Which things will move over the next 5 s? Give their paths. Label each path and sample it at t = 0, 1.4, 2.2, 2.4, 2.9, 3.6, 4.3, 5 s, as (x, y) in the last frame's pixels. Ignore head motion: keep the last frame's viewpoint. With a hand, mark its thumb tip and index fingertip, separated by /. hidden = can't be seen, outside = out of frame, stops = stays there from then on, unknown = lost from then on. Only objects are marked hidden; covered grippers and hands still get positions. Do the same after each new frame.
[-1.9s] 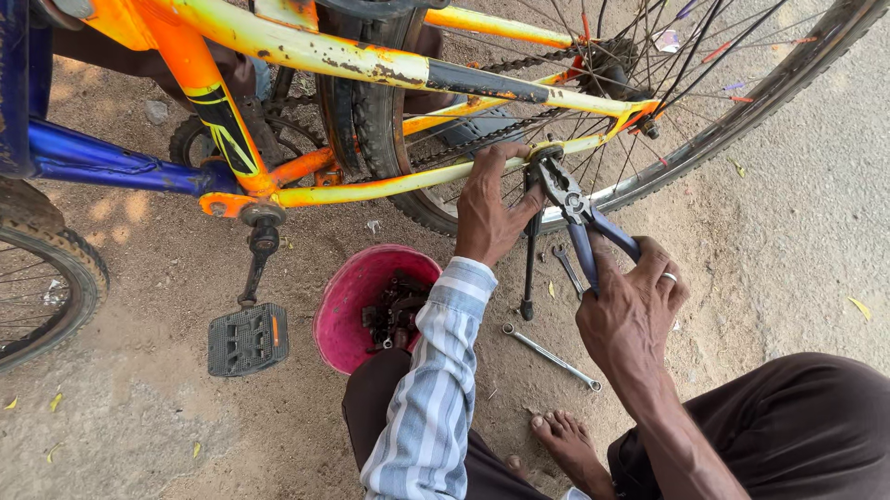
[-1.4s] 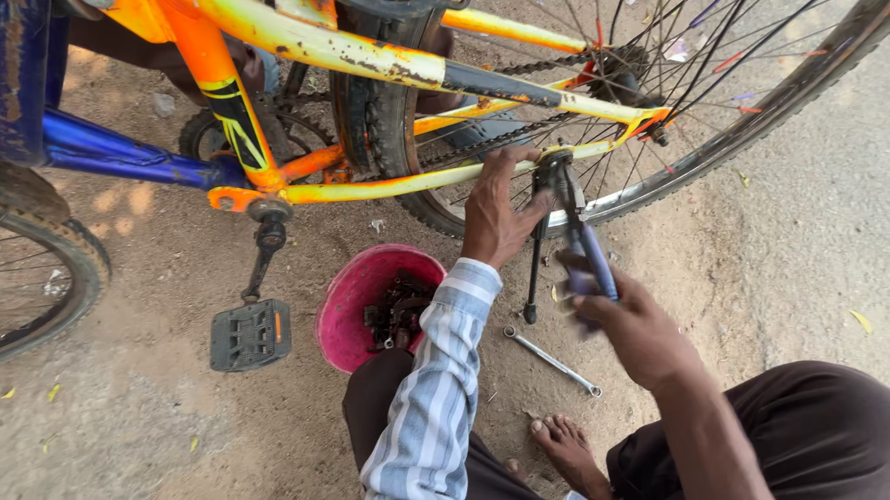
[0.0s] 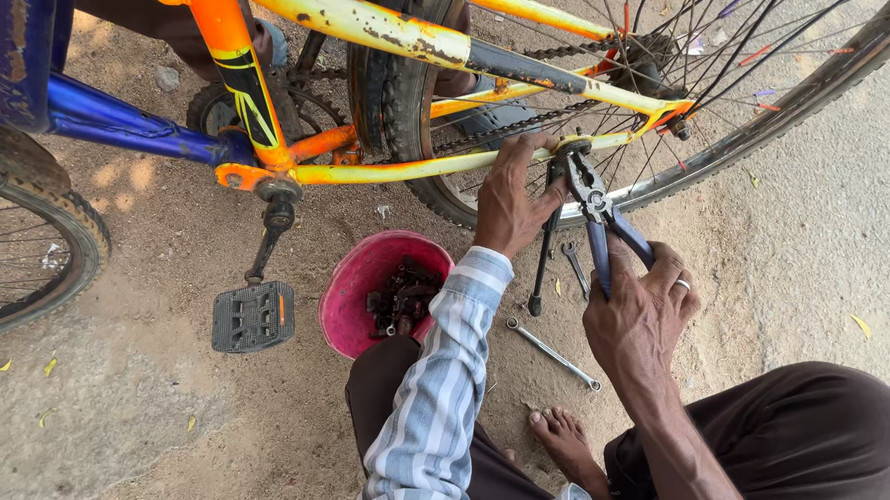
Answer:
blue-handled pliers: (599, 214) (598, 214) (592, 212) (598, 218) (605, 213) (605, 216) (599, 212) (584, 307)
black bicycle kickstand: (548, 233) (549, 227) (551, 264) (551, 267) (550, 275) (550, 277) (548, 274) hidden
left hand: (574, 177)/(551, 144) (566, 160)/(552, 137) (566, 184)/(568, 200) (565, 180)/(566, 198) (568, 181)/(567, 195) (568, 185)/(568, 202) (568, 185)/(568, 200) (571, 191)/(580, 163)
right hand: (600, 275)/(608, 236) (590, 264)/(605, 269) (611, 248)/(596, 279) (601, 277)/(576, 269) (600, 272)/(619, 252) (610, 285)/(625, 259) (603, 257)/(594, 282) (603, 287)/(600, 275)

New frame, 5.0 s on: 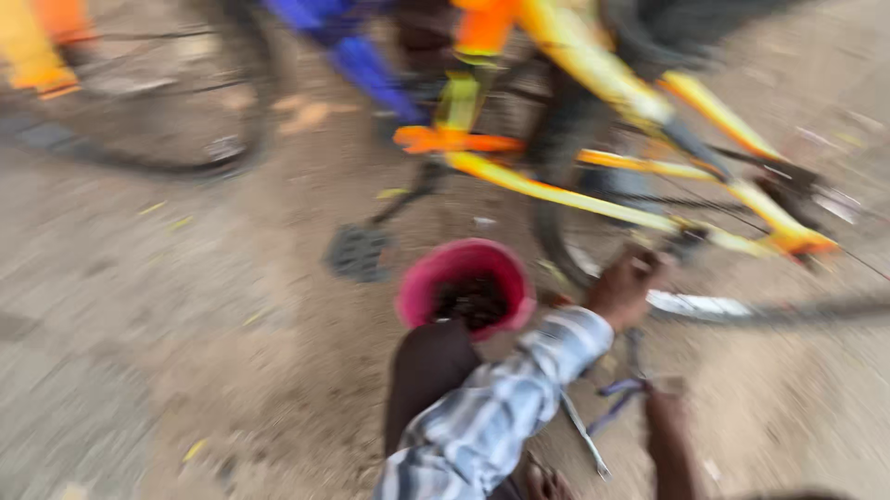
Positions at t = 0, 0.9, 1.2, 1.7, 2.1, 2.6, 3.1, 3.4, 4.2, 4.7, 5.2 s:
black bicycle kickstand: hidden (652, 291) (658, 299) (673, 294) (669, 288) stops
left hand: (664, 273)/(684, 252) (621, 247)/(626, 241) (657, 245)/(664, 237) (705, 211)/(700, 200) (707, 212)/(707, 203) (697, 217)/(708, 207) (695, 218)/(698, 188) (694, 219)/(702, 185) (704, 211)/(701, 180) (694, 214)/(699, 185) (686, 227)/(701, 203)
right hand: (652, 379)/(653, 368) (732, 251)/(733, 235) (739, 245)/(746, 223) (726, 246)/(738, 212) (692, 243)/(719, 212) (689, 242)/(723, 214) (693, 241)/(720, 210) stops

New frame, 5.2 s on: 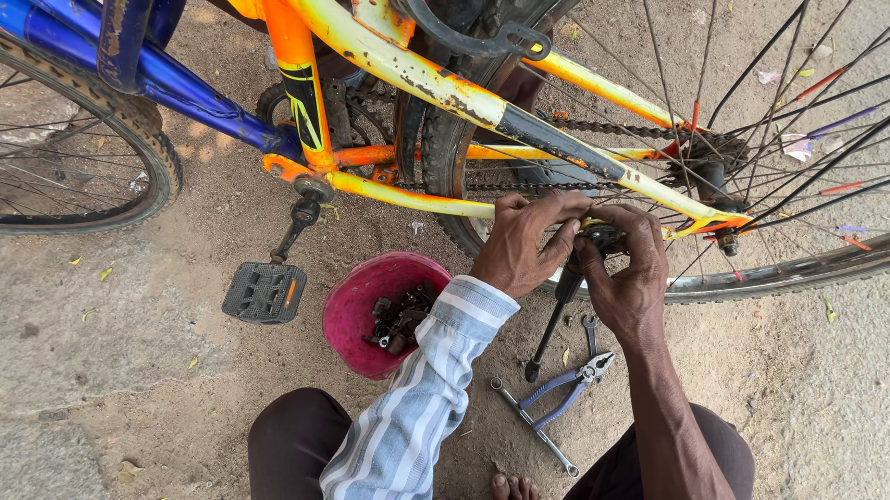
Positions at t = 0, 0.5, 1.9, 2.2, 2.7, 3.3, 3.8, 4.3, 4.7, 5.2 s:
black bicycle kickstand: (563, 297) (563, 297) (559, 298) (562, 301) (565, 302) (564, 302) (564, 303) (563, 307) (539, 310) (539, 310)
left hand: (573, 230)/(584, 202) (572, 226)/(589, 206) (570, 223)/(581, 209) (595, 201)/(580, 203) (598, 201)/(577, 202) (601, 191)/(581, 201) (595, 199)/(575, 204) (591, 199)/(583, 197) (586, 203)/(584, 203) (542, 241)/(554, 227)
right hand: (580, 243)/(598, 212) (580, 244)/(602, 210) (581, 246)/(594, 206) (584, 244)/(597, 212) (591, 242)/(616, 205) (589, 246)/(607, 208) (590, 244)/(614, 210) (594, 247)/(611, 214) (645, 284)/(653, 281) (544, 341)/(547, 329)

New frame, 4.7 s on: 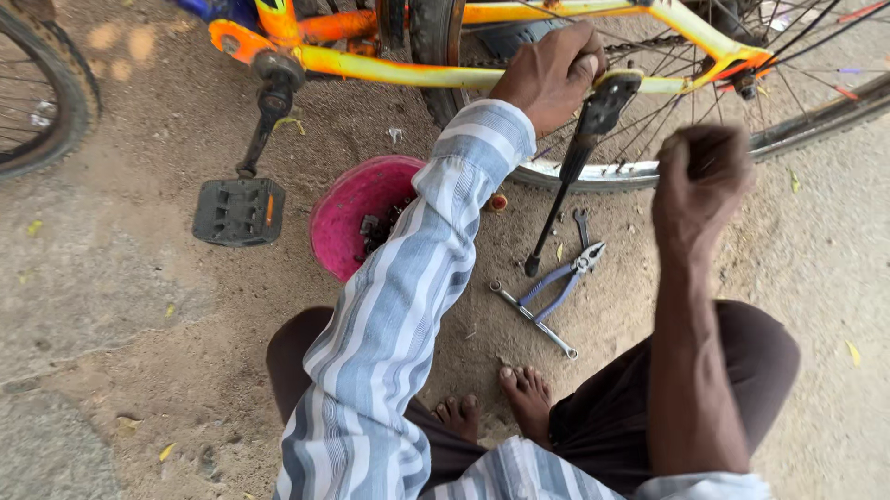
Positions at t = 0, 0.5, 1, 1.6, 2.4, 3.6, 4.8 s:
left hand: (599, 55)/(595, 57) (553, 105)/(569, 84) (562, 100)/(566, 68) (573, 103)/(574, 62) (577, 103)/(589, 54) (573, 108)/(587, 51) (575, 111)/(589, 51)
right hand: (661, 136)/(668, 133) (544, 227)/(545, 216) (654, 117)/(660, 103) (609, 55)/(616, 56) (614, 59)/(605, 52) (611, 69)/(608, 55) (608, 69)/(604, 64)

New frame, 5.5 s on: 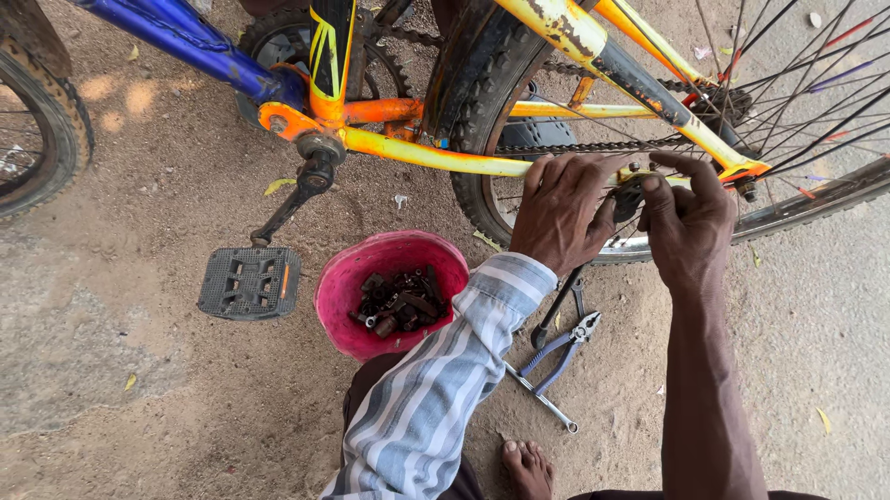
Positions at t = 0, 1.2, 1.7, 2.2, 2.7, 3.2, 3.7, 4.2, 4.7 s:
blue-handled pliers: (570, 337) (570, 337) (579, 354) (601, 382) stops
small dark open-end spanner: (578, 301) (578, 301) (578, 301) (581, 306) (668, 289) (799, 227) (743, 156) (715, 160) hidden
left hand: (608, 206)/(622, 162) (624, 201)/(637, 162) (638, 196)/(636, 162) (637, 192)/(616, 177) (644, 197)/(636, 164) (654, 193)/(621, 163) (655, 189)/(609, 179) (654, 189)/(609, 176) (654, 188)/(618, 171)
right hand: (648, 177)/(651, 164) (693, 236)/(689, 239) (576, 331)/(611, 318) (569, 312)/(580, 312) (648, 295)/(650, 290) (764, 212)/(760, 173) (787, 161)/(803, 155) (760, 166)/(773, 164) (633, 143)/(612, 138)

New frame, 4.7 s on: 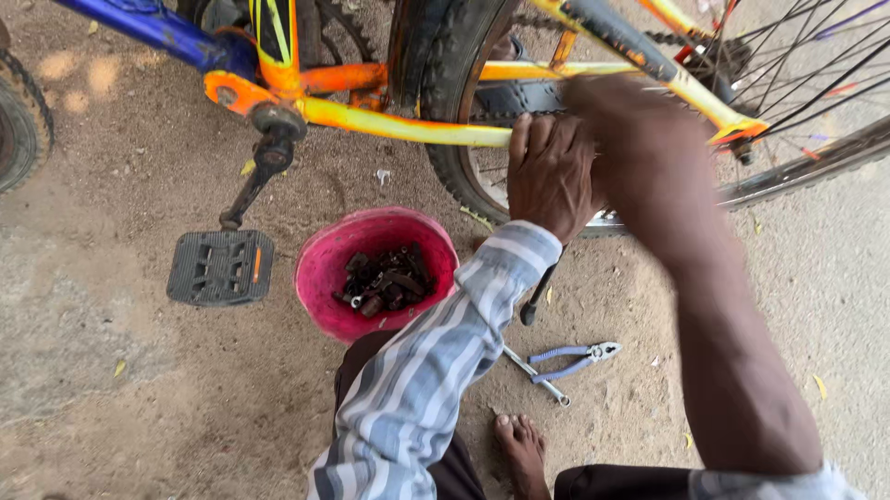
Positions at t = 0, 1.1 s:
left hand: (636, 153)/(600, 136) (615, 158)/(574, 138)
right hand: (605, 104)/(582, 100) (667, 99)/(648, 62)

